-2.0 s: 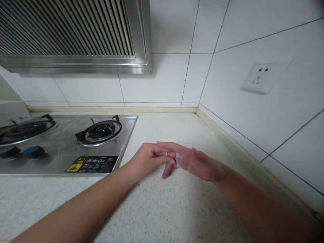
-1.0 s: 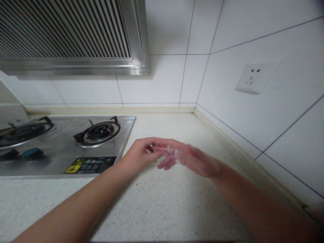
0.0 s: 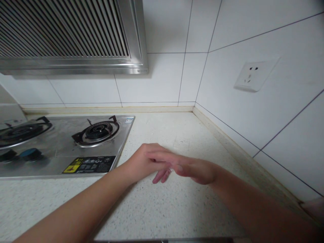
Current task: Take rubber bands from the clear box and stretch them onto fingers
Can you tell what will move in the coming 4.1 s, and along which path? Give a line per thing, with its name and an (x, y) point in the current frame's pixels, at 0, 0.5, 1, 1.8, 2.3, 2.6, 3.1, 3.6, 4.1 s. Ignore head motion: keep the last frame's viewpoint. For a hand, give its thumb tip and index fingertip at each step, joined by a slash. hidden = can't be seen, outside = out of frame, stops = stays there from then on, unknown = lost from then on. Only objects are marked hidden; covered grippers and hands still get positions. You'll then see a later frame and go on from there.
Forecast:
left hand: (173, 164)/(173, 163) (162, 150)/(159, 155) (162, 159)/(162, 161) (161, 170)/(163, 168) (162, 169)/(162, 167) (162, 170)/(163, 166) (161, 170)/(160, 166) (160, 166)/(159, 162) (161, 168)/(164, 170)
right hand: (176, 167)/(146, 154) (184, 135)/(165, 134) (185, 130)/(164, 139) (180, 137)/(161, 145) (176, 141)/(161, 146) (175, 142)/(160, 147) (173, 146)/(160, 150) (168, 156)/(160, 150) (169, 159)/(162, 151)

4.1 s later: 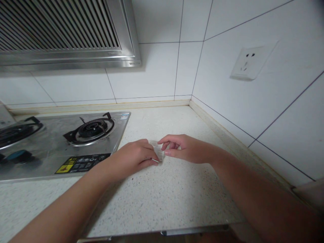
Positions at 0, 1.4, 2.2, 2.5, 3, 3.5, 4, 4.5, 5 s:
pale blue rubber band: (155, 160) (152, 137) (151, 138) (152, 135) (156, 140) (157, 146) (160, 150) (162, 147) (164, 154)
left hand: (158, 162)/(160, 164) (153, 138)/(155, 143) (154, 139)/(155, 135) (153, 136)/(149, 135) (156, 143)/(158, 139) (162, 151)/(163, 144) (165, 154)/(167, 158) (161, 151)/(163, 146) (172, 159)/(173, 161)
right hand: (165, 153)/(158, 145) (174, 132)/(161, 128) (175, 140)/(154, 130) (174, 140)/(155, 131) (175, 143)/(153, 132) (175, 149)/(146, 136) (175, 153)/(145, 139) (177, 147)/(147, 135) (174, 157)/(142, 143)

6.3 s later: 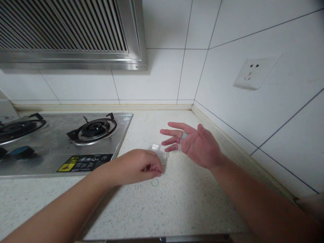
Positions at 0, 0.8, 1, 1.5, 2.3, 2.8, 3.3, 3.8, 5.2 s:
pale blue rubber band: (155, 182) (155, 182) (153, 183) (157, 157) (153, 140) (151, 155) (159, 149) (162, 149) (162, 152)
left hand: (159, 172)/(159, 176) (153, 174)/(155, 178) (155, 183)/(155, 186) (155, 158)/(156, 159) (158, 142)/(160, 138) (170, 160)/(169, 161) (161, 152)/(163, 148) (163, 154)/(164, 147) (167, 156)/(171, 156)
right hand: (196, 122)/(169, 125) (185, 129)/(165, 132) (185, 128)/(164, 133) (187, 127)/(165, 132) (182, 137)/(161, 133) (177, 154)/(151, 142) (182, 147)/(155, 136) (183, 148)/(153, 137) (186, 143)/(152, 136)

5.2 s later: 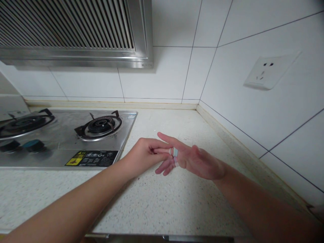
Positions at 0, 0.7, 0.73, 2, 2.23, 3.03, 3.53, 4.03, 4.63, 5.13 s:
yellow rubber band: hidden hidden hidden hidden hidden hidden hidden hidden (157, 145) (156, 175)
yellow rubber band: hidden hidden hidden hidden hidden hidden hidden hidden (158, 145) (155, 177)
yellow rubber band: hidden hidden hidden hidden hidden hidden hidden hidden (158, 146) (154, 178)
left hand: (173, 155)/(177, 156) (173, 155)/(174, 154) (174, 155)/(175, 155) (174, 163)/(181, 157) (166, 153)/(171, 134) (158, 148)/(157, 150) (154, 154)/(153, 154) (152, 154)/(150, 155) (157, 143)/(155, 147) (154, 173)/(155, 176)
right hand: (194, 143)/(158, 134) (194, 141)/(160, 133) (194, 141)/(160, 133) (167, 202)/(145, 163) (174, 168)/(163, 156) (178, 147)/(180, 153) (175, 150)/(176, 153) (175, 151)/(174, 152) stops

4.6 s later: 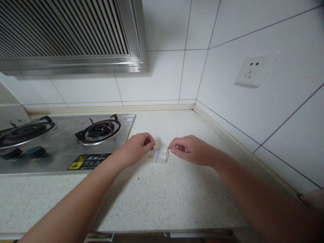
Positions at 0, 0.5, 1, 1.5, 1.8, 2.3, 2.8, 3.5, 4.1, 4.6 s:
yellow rubber band: (155, 145) (154, 174) (156, 176) (155, 179) (157, 176) (159, 144) (156, 141) (158, 139) (160, 144) (164, 152)
yellow rubber band: (155, 145) (153, 175) (155, 177) (154, 179) (154, 175) stops
yellow rubber band: (155, 146) (153, 177) stops
left hand: (154, 143)/(153, 147) (153, 172)/(154, 175) (152, 175)/(154, 177) (156, 179)/(159, 183) (154, 175)/(158, 178) (159, 142)/(158, 144) (158, 137)/(156, 141) (158, 137)/(160, 139) (161, 144)/(163, 141) (168, 158)/(170, 145)
right hand: (172, 151)/(170, 151) (172, 153)/(169, 152) (173, 153)/(170, 152) (173, 153)/(170, 152) (173, 153)/(170, 152) (170, 162)/(160, 152) (169, 161)/(160, 142) (168, 163)/(157, 140) (169, 165)/(156, 145) unknown

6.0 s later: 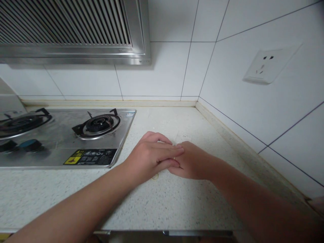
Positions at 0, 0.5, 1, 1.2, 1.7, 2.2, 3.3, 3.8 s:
yellow rubber band: (175, 157) (175, 156) (174, 150) (177, 148) (183, 142) (185, 139) (184, 142) (185, 144)
yellow rubber band: (155, 173) (155, 173) (155, 173) (155, 173) (155, 173) hidden (155, 172) (159, 155)
left hand: (179, 162)/(186, 151) (178, 160)/(181, 151) (173, 152)/(172, 148) (175, 152)/(173, 152) (170, 154)/(171, 141) (157, 177)/(158, 177) (154, 174)/(155, 174) (159, 154)/(157, 157)
right hand: (168, 163)/(168, 162) (168, 165)/(176, 167) (167, 160)/(172, 159) (166, 160)/(176, 163) (171, 152)/(165, 136) (176, 148)/(165, 131) (175, 154)/(164, 139) (175, 157)/(162, 143)

